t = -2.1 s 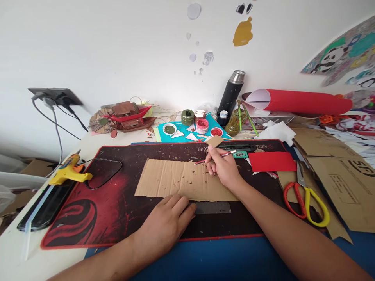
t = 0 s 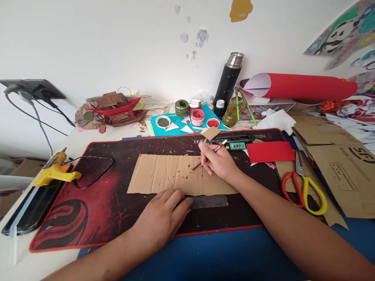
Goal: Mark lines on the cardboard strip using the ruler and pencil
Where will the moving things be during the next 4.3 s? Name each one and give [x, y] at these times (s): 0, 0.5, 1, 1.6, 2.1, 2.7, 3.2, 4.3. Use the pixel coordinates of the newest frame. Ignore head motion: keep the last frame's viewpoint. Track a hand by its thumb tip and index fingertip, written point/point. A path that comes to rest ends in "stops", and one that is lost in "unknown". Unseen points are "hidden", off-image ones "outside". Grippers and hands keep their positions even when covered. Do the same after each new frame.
red pencil: [209, 155] [210, 155] [210, 155] [210, 154] [202, 150] [214, 145] [214, 145] [211, 143]
clear plastic ruler: [194, 202] [194, 202] [194, 202] [194, 202] [194, 202] [191, 202] [192, 208] [197, 181]
left hand: [188, 207]/[192, 201] [187, 207]/[192, 202] [187, 206]/[191, 202] [189, 207]/[191, 203] [190, 206]/[189, 198] [188, 203]/[188, 200] [176, 205]/[188, 208] [185, 198]/[188, 185]
right hand: [198, 141]/[203, 163] [198, 142]/[202, 164] [198, 141]/[202, 164] [200, 138]/[203, 161] [192, 136]/[195, 157] [212, 127]/[206, 149] [213, 127]/[205, 149] [208, 128]/[204, 148]

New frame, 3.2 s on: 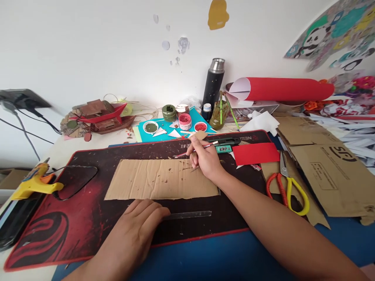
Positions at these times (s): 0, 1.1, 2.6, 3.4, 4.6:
clear plastic ruler: [174, 215] [182, 187] [176, 185] [169, 183] [165, 183]
left hand: [157, 213]/[170, 216] [169, 205]/[173, 191] [168, 203]/[172, 188] [161, 203]/[166, 185] [158, 206]/[159, 184]
right hand: [193, 133]/[189, 154] [189, 134]/[188, 153] [188, 135]/[188, 153] [185, 138]/[187, 154] [182, 138]/[185, 155]

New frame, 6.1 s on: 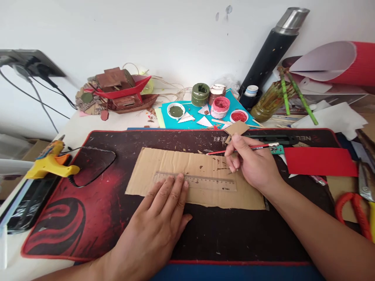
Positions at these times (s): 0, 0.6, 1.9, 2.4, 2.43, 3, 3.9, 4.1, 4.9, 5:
red pencil: [243, 149] [243, 150] [245, 149] [245, 150] [245, 150] [248, 149] [246, 150] [245, 150] [252, 152] [252, 153]
right hand: [234, 133]/[227, 156] [233, 133]/[226, 156] [240, 131]/[229, 156] [241, 132]/[229, 156] [241, 132]/[229, 156] [247, 129]/[231, 155] [248, 129]/[228, 154] [246, 128]/[220, 149] [246, 131]/[230, 160] [246, 133]/[230, 160]

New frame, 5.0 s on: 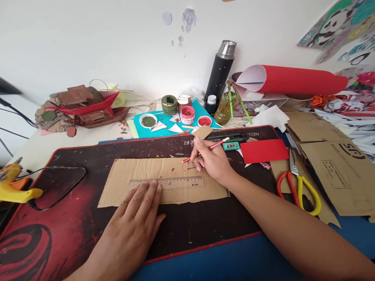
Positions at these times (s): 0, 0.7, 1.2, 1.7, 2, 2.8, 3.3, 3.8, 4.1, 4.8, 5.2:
right hand: [195, 136]/[193, 160] [194, 136]/[192, 159] [199, 134]/[194, 158] [200, 132]/[198, 159] [201, 131]/[198, 157] [203, 129]/[203, 158] [193, 134]/[205, 161] [190, 137]/[203, 163] [189, 138]/[203, 164] stops

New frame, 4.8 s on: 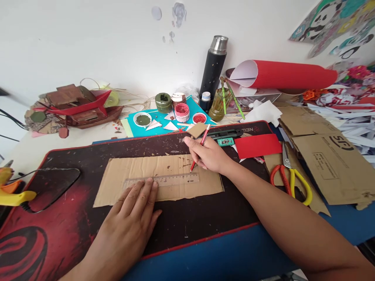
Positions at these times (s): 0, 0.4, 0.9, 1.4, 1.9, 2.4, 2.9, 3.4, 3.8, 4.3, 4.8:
red pencil: [200, 148] [200, 149] [200, 149] [200, 149] [200, 149] [200, 148] [200, 148] [201, 147] [210, 139] [205, 134] [209, 143]
left hand: [157, 210]/[161, 183] [157, 211]/[161, 184] [157, 211]/[161, 184] [157, 212]/[161, 183] [158, 212]/[161, 184] [158, 212]/[161, 184] [158, 212]/[162, 183] [157, 212]/[161, 183] [152, 200]/[157, 185] [153, 199]/[158, 186] [148, 198]/[159, 184]
right hand: [181, 136]/[197, 161] [181, 137]/[197, 162] [181, 137]/[197, 162] [181, 137]/[197, 162] [181, 137]/[197, 162] [181, 137]/[197, 161] [182, 138]/[197, 162] [183, 134]/[197, 160] [199, 120]/[203, 149] [195, 118]/[200, 144] [198, 123]/[202, 150]

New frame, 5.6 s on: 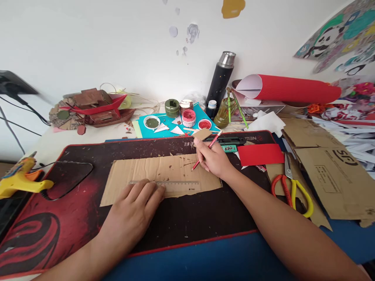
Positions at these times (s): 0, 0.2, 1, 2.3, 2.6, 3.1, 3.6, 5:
clear plastic ruler: [165, 187] [164, 186] [165, 186] [165, 180] [166, 179] [168, 179] [177, 179] [196, 177]
left hand: [154, 198]/[164, 189] [153, 198]/[163, 189] [155, 199]/[163, 187] [163, 200]/[171, 182] [163, 200]/[172, 182] [165, 201]/[173, 183] [167, 203]/[172, 186] [181, 214]/[182, 182]
right hand: [193, 136]/[201, 162] [193, 137]/[201, 163] [191, 137]/[200, 163] [198, 132]/[201, 158] [197, 133]/[201, 158] [196, 132]/[200, 158] [196, 133]/[199, 158] [198, 130]/[200, 156]

